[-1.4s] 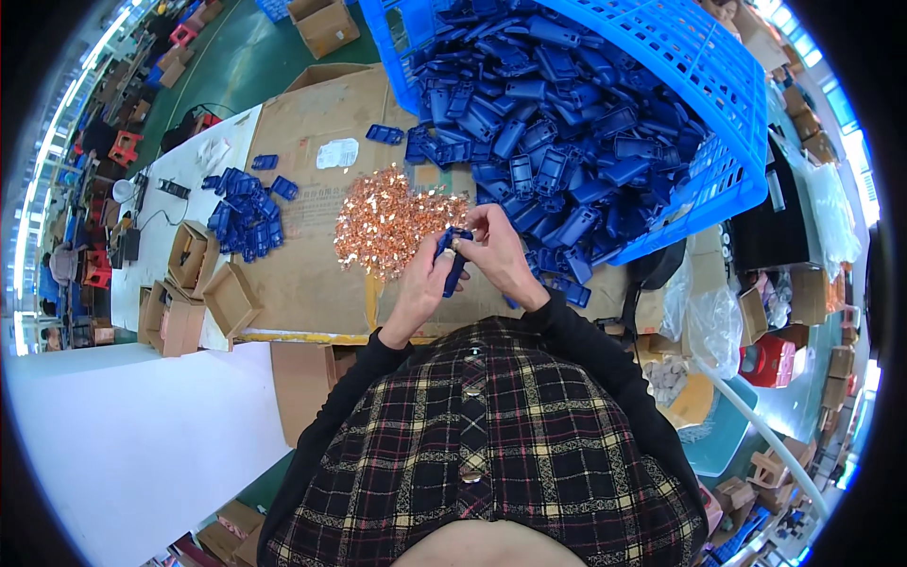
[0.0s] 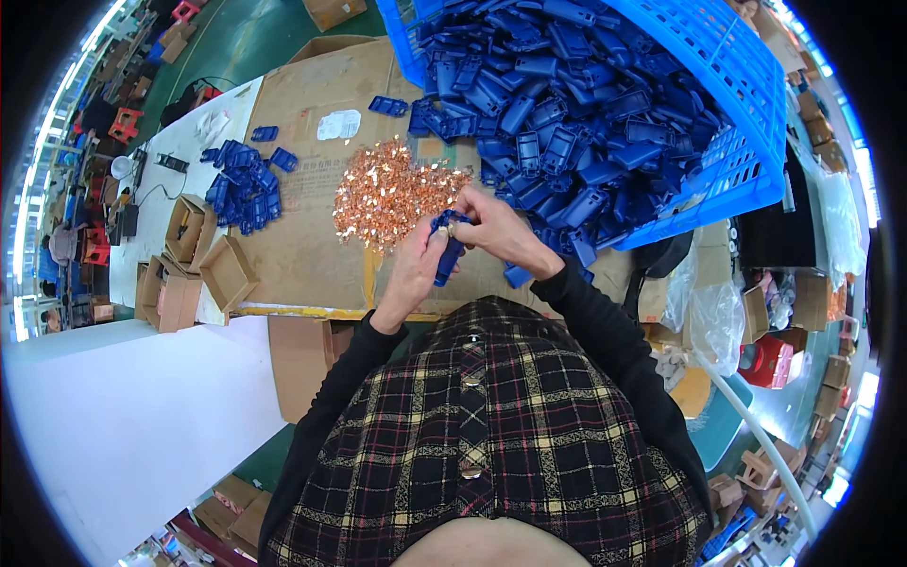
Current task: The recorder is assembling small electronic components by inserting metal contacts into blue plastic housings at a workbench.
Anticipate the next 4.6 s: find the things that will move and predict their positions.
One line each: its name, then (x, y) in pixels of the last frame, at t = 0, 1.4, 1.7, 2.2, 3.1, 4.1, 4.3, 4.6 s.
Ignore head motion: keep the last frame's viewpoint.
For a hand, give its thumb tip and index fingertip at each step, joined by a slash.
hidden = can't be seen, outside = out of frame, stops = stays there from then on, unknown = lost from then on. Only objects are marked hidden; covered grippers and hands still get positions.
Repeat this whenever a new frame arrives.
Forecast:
blue plastic housing: hidden (501, 205) (439, 191) (438, 225) (457, 242) (404, 228) hidden hidden
small copper contact: hidden hidden hidden (463, 202) (464, 226) hidden hidden hidden
left hand: (443, 231)/(453, 228) (498, 202)/(489, 190) (427, 177)/(429, 172) (438, 219)/(434, 194) (457, 226)/(466, 217) (394, 214)/(401, 217) (274, 199)/(266, 202) (353, 188)/(348, 180)
right hand: (454, 230)/(460, 220) (466, 258)/(464, 249) (467, 255)/(466, 252) (469, 203)/(470, 200) (468, 227)/(466, 207) (461, 219)/(468, 219) (467, 236)/(470, 230) (464, 221)/(466, 214)

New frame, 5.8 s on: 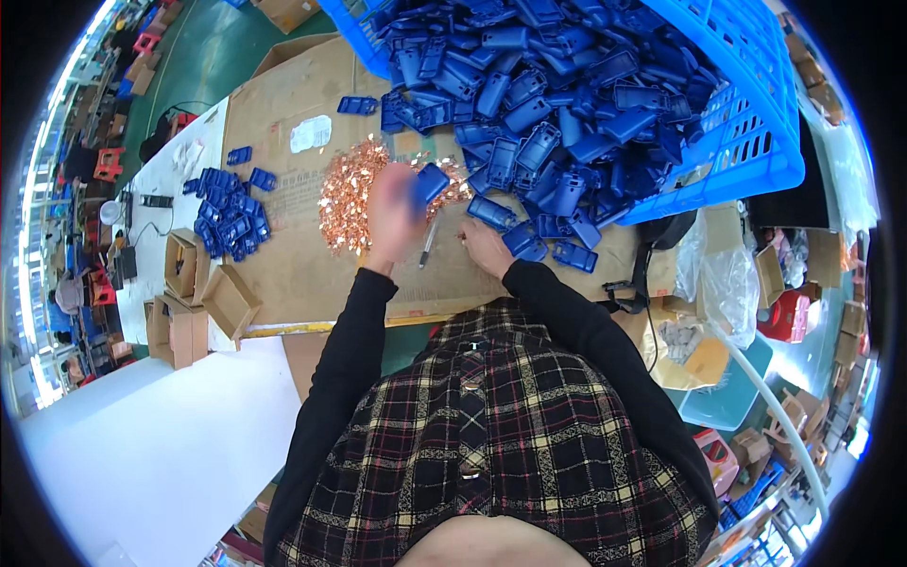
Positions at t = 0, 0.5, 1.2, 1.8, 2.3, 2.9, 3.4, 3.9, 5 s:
blue plastic housing: (427, 187) (380, 248) (434, 248) (439, 261) (436, 255) (440, 291) (418, 287) (242, 263) (242, 263)
blue plastic housing: (492, 213) (492, 213) (492, 213) (492, 213) (492, 213) (492, 213) (492, 213) (492, 213) (436, 231)
left hand: (407, 197)/(398, 167) (371, 237)/(362, 218) (440, 241)/(438, 215) (439, 231)/(443, 219) (438, 225)/(444, 212) (445, 255)/(453, 247) (410, 272)/(414, 268) (373, 201)/(372, 194) (441, 238)/(436, 209)
right hand: (463, 240)/(463, 235) (468, 236)/(468, 233) (448, 219)/(447, 211) (451, 224)/(451, 209) (447, 224)/(447, 202) (451, 254)/(458, 242) (458, 269)/(467, 261) (463, 242)/(460, 236) (447, 217)/(445, 211)

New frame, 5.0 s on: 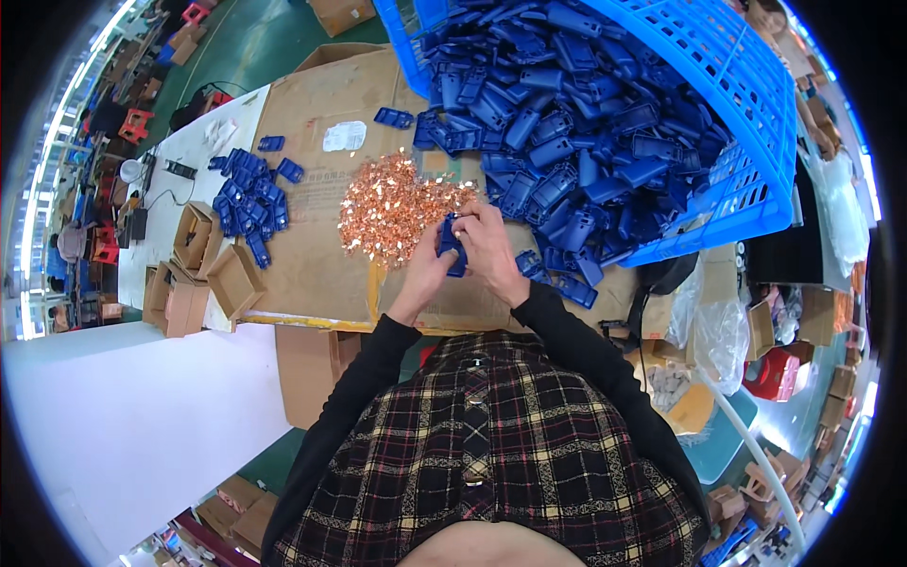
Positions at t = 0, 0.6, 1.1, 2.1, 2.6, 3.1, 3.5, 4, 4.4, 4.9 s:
blue plastic housing: (452, 247) (451, 256) (446, 253) (398, 244) hidden hidden hidden hidden hidden hidden
blue plastic housing: hidden hidden hidden hidden (508, 212) (502, 194) (478, 211) (469, 239) (466, 249) (464, 254)
small copper contact: hidden hidden hidden hidden hidden hidden (494, 265) (480, 223) (466, 231) (466, 238)
left hand: (455, 254)/(455, 227) (447, 241)/(451, 231) (443, 237)/(445, 236) (384, 234)/(390, 228) (438, 194)/(438, 188) (499, 213)/(500, 197) (474, 207)/(472, 191) (470, 240)/(476, 219) (465, 237)/(472, 223) (460, 240)/(469, 232)
right hand: (465, 234)/(464, 229) (457, 237)/(464, 220) (456, 241)/(452, 225) (478, 236)/(484, 235) (480, 245)/(479, 238) (481, 274)/(483, 273) (496, 265)/(500, 265) (487, 223)/(488, 218) (478, 230)/(487, 213) (472, 237)/(473, 222)

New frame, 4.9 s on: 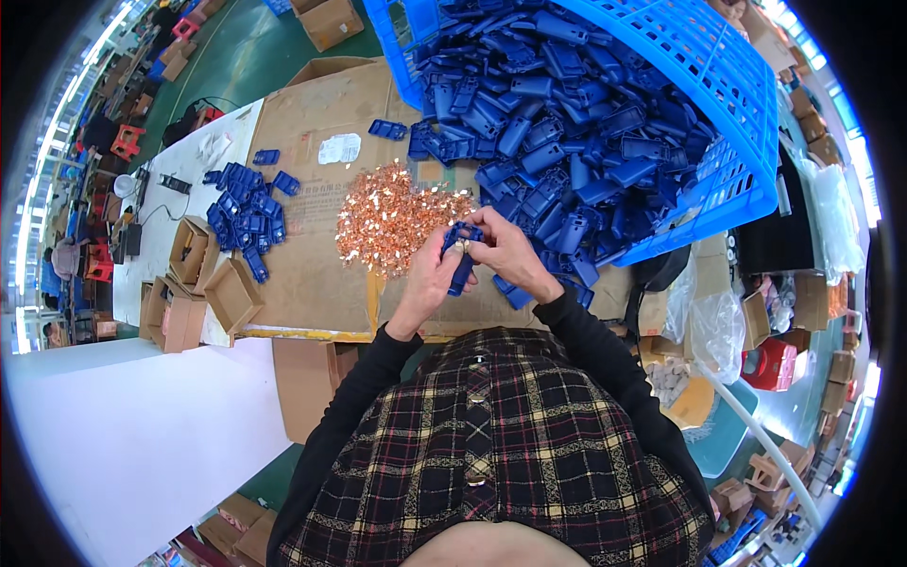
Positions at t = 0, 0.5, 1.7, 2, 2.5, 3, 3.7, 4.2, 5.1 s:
left hand: (457, 245)/(465, 237) (446, 250)/(456, 243) (199, 492)/(152, 487) (167, 490)/(147, 501) (211, 538)/(204, 533) (212, 560)/outside outside outside (320, 563)/outside
right hand: (468, 243)/(468, 228) (458, 249)/(461, 239) (464, 241)/(461, 233) (471, 239)/(469, 225) (472, 243)/(471, 235) (470, 241)/(470, 235) (470, 244)/(470, 237) (476, 256)/(471, 246) (481, 254)/(482, 245)

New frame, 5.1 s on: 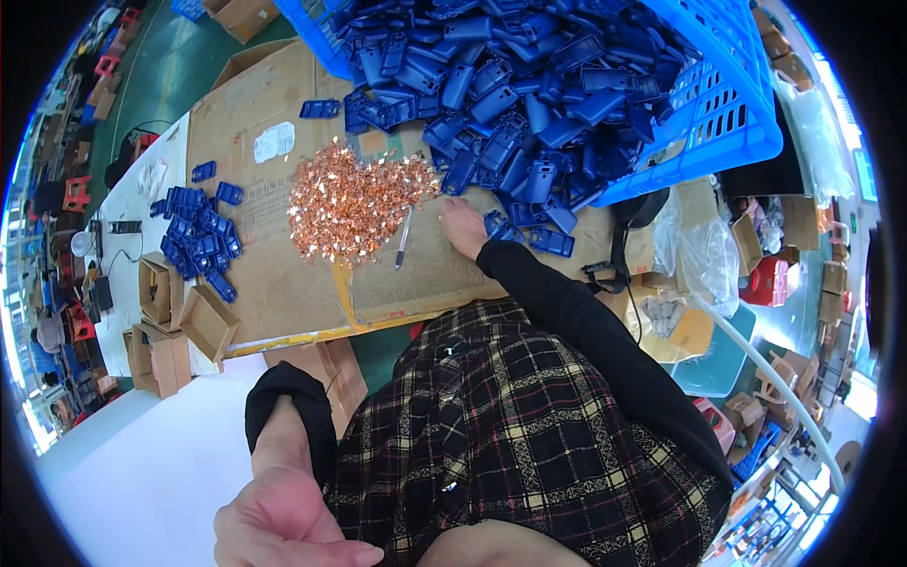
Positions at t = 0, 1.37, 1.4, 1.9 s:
small copper contact: hidden (453, 229) (455, 230) (481, 231)
left hand: outside (433, 181)/(428, 170) stops
right hand: (447, 216)/(446, 207) (457, 227)/(459, 222) (458, 229)/(461, 223) (485, 230)/(488, 227)

